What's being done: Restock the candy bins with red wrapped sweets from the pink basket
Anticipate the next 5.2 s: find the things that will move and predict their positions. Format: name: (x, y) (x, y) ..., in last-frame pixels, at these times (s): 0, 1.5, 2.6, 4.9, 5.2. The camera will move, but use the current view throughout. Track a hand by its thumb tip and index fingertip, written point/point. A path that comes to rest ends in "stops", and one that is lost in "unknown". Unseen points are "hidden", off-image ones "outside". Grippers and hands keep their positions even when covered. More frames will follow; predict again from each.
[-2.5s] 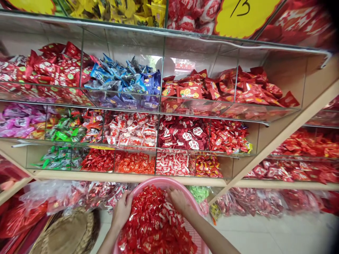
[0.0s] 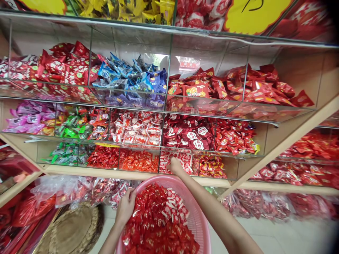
handful of red-and-white sweets: hidden (176, 210) (177, 171) hidden hidden
right hand: (171, 167)/(170, 164) (180, 214)/(175, 210) (172, 176)/(173, 176) unknown

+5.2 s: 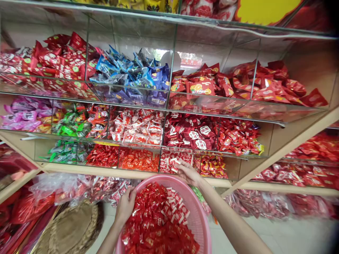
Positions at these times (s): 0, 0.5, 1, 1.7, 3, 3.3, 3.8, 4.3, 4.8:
handful of red-and-white sweets: hidden hidden (172, 207) (168, 204) (179, 186) (185, 161) (186, 161) hidden hidden
right hand: (175, 166)/(176, 164) (172, 215)/(170, 212) (173, 214)/(172, 209) (165, 205)/(167, 208) (179, 184)/(179, 186) (186, 166)/(182, 163) (181, 168)/(181, 165) (176, 172)/(177, 169) (173, 166)/(175, 163)

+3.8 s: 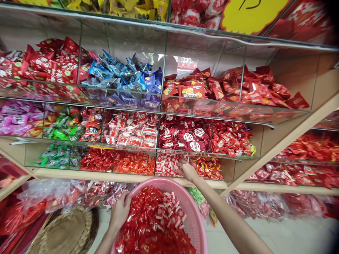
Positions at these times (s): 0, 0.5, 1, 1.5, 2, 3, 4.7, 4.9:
pink plastic basket of sweets: (159, 222) (159, 222) (159, 221) (159, 221) (159, 222) (159, 228) stops
right hand: (177, 170)/(177, 168) (172, 174)/(173, 171) (169, 169)/(171, 165) (167, 163)/(165, 161) (167, 164)/(165, 160) (175, 201)/(180, 202) (176, 215)/(175, 210) (177, 226)/(174, 219)

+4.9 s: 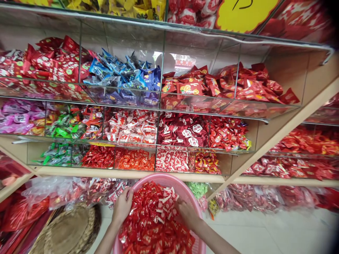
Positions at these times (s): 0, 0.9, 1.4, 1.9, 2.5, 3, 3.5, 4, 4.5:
pink plastic basket of sweets: (159, 219) (160, 211) (159, 211) (160, 212) (160, 218) (159, 218) (159, 218) (160, 214) (160, 212)
handful of red-and-white sweets: (177, 205) (164, 156) hidden hidden hidden hidden hidden hidden hidden
small red-and-white wrapped sweet: hidden hidden hidden (161, 161) (167, 175) hidden hidden hidden hidden
handful of red-and-white sweets: hidden hidden hidden hidden hidden (174, 197) (176, 195) (182, 165) (182, 162)
right hand: (177, 218)/(175, 211) (160, 155)/(161, 154) unknown

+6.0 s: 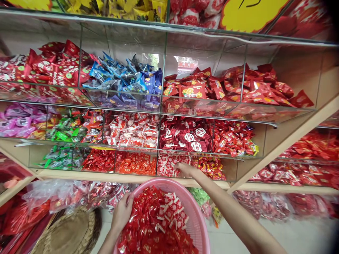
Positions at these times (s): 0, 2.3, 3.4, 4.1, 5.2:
pink plastic basket of sweets: (161, 222) (161, 229) (161, 231) (160, 230) (161, 221)
handful of red-and-white sweets: hidden (177, 209) (176, 206) (182, 219) (169, 165)
right hand: (181, 175)/(175, 171) (183, 221)/(179, 215) (176, 213)/(175, 206) (188, 228)/(182, 219) (170, 172)/(167, 168)

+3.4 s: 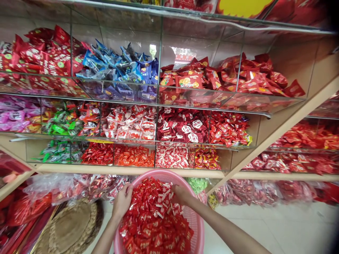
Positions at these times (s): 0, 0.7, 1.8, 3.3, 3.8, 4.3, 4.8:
pink plastic basket of sweets: (159, 216) (159, 216) (159, 208) (159, 207) (159, 204) stops
handful of red-and-white sweets: (174, 194) (179, 205) (167, 157) hidden hidden hidden hidden
right hand: (173, 201)/(172, 194) (185, 213)/(179, 205) (168, 163)/(165, 160) (168, 165)/(168, 162) (172, 167)/(168, 164) stops

